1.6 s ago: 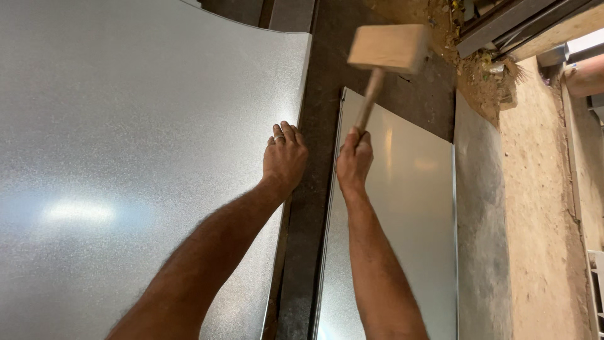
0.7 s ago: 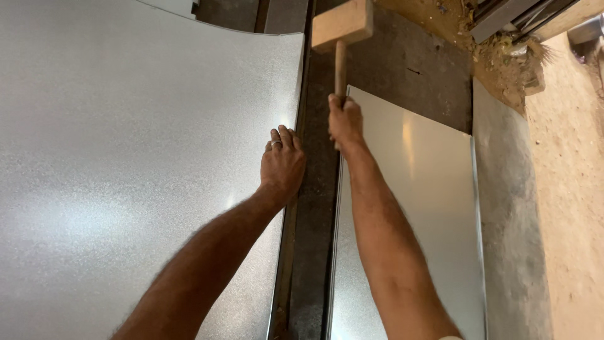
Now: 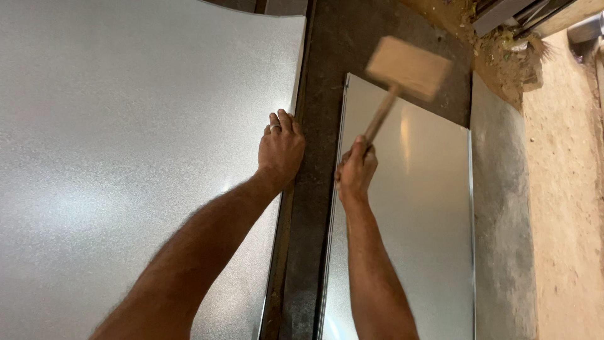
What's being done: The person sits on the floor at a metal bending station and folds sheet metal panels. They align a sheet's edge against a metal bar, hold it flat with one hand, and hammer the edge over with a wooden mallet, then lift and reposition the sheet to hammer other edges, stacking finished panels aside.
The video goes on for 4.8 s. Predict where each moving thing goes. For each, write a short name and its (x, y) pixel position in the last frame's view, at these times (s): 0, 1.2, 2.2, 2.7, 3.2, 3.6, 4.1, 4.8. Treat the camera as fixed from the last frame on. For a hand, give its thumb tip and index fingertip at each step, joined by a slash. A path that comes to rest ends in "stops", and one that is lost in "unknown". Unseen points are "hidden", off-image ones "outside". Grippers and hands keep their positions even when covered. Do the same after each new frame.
wooden mallet with a pale block head: (408, 70) (351, 84) (318, 128) (381, 196) (330, 237) (397, 315) (297, 251) (354, 165)
left hand: (290, 146)/(288, 115) (292, 153)/(286, 114) (257, 222)/(267, 158) (256, 219)/(268, 155) (256, 217)/(266, 152) (258, 217)/(266, 156) (258, 217)/(267, 154) (254, 223)/(265, 161)
right hand: (355, 139)/(345, 152) (330, 143)/(325, 149) (317, 209)/(320, 213) (321, 279)/(319, 277) (313, 332)/(311, 333) outside (309, 332)/(303, 334) (323, 228)/(310, 240)

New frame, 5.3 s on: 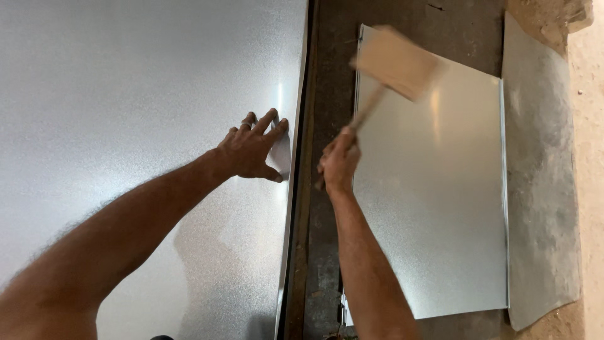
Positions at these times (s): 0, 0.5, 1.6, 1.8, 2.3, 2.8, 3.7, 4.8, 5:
wooden mallet with a pale block head: (396, 65) (323, 86) (350, 256) (313, 267) (359, 323) (340, 291) (352, 201) (373, 129) (372, 117)
left hand: (281, 183)/(287, 122) (278, 180)/(283, 124) (260, 267)/(267, 202) (258, 268)/(264, 204) (252, 270)/(259, 208) (252, 271)/(260, 207) (254, 284)/(261, 218) (254, 235)/(264, 173) (256, 235)/(265, 175)
right hand: (344, 127)/(333, 143) (321, 140)/(316, 157) (320, 315)/(309, 329) (314, 336)/outside outside outside (320, 250)/(311, 259) (324, 172)/(316, 187) (331, 159)/(321, 174)

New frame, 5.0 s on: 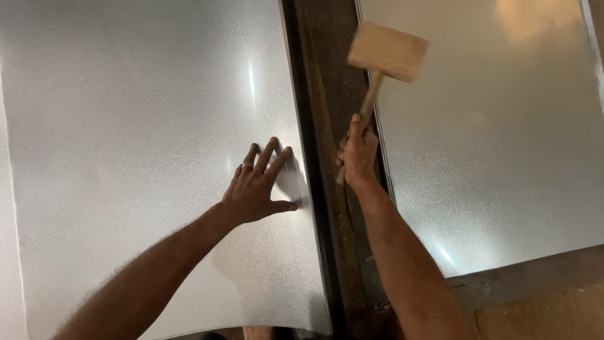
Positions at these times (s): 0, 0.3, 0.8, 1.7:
wooden mallet with a pale block head: (387, 53) (382, 26) outside outside
right hand: (353, 115)/(346, 135) (348, 90)/(344, 111) (327, 56)/(327, 76) outside

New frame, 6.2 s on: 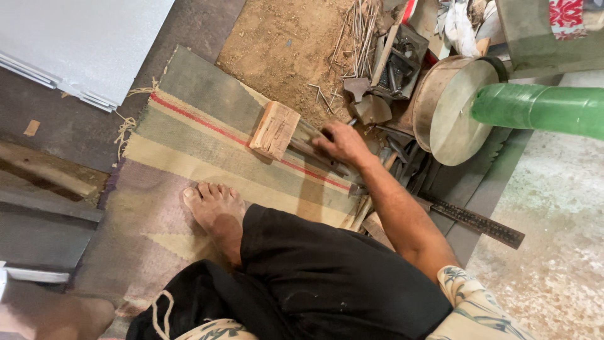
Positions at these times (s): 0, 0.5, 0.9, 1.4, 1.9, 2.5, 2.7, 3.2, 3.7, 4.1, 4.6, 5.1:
wooden mallet with a pale block head: hidden hidden hidden outside outside (22, 131) (67, 150) (67, 150) (133, 152) (173, 154) (212, 155) (263, 158)
large galvanized metal sheet: hidden hidden hidden outside outside outside outside hidden outside outside (103, 48) (76, 18)
right hand: (315, 136)/(321, 130) (324, 139)/(320, 133) (315, 139)/(317, 127) (242, 93)/(242, 78) (121, 142)/(88, 126) (76, 211)/(51, 189) (8, 251)/outside outside (129, 151)/(136, 131) (219, 155)/(229, 146) (238, 174)/(255, 165) (330, 192)/(342, 185)

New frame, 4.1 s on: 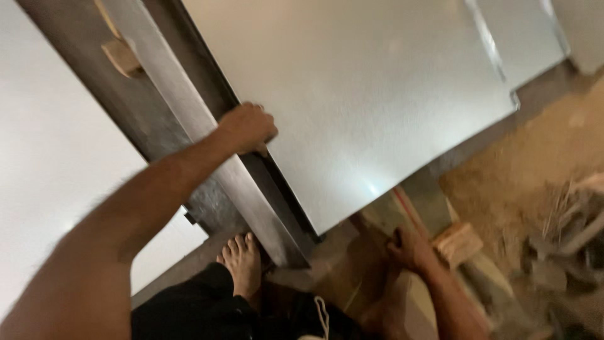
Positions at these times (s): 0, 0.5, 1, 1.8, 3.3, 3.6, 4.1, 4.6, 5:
wooden mallet with a pale block head: (380, 229) (397, 243) (421, 265) (335, 154) (294, 108) (276, 110) (283, 133) (319, 154) (323, 175)
large galvanized metal sheet: (344, 66) (365, 145) (363, 126) outside (364, 117) (353, 125) (358, 141) (366, 159) (296, 150)
left hand: (263, 157)/(260, 141) (276, 163)/(275, 144) (275, 172)/(275, 155) (279, 115)/(278, 82) (222, 110)/(218, 99) (236, 180)/(230, 173) (248, 243)/(243, 240) (246, 240)/(237, 238) (246, 241)/(238, 239)
right hand: (390, 243)/(398, 239) (413, 270)/(425, 270) (489, 337)/(501, 337) (324, 225)/(335, 219) (316, 170)/(326, 173) (305, 165)/(314, 171) (317, 185)/(326, 192) (334, 210)/(341, 213) (344, 236)/(354, 236)

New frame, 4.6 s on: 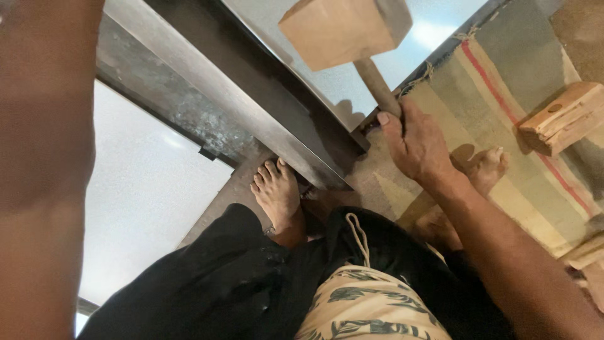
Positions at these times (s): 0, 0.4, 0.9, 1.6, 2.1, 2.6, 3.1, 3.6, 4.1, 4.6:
wooden mallet with a pale block head: (345, 30) (358, 63) (368, 105) outside outside outside outside outside outside outside
large galvanized metal sheet: (425, 14) (313, 33) (326, 44) outside outside outside outside outside outside outside
left hand: (282, 164)/(273, 163) (283, 165)/(274, 163) (236, 89)/(216, 77) (306, 120)/(287, 75) (314, 126)/(281, 92) (318, 122)/(283, 93) (319, 116)/(296, 86) outside (236, 9)/outside (237, 6)/outside
right hand: (382, 113)/(392, 112) (400, 142)/(413, 138) (408, 168)/(424, 168) (404, 98)/(414, 106) (325, 38)/(342, 40) outside outside outside outside outside

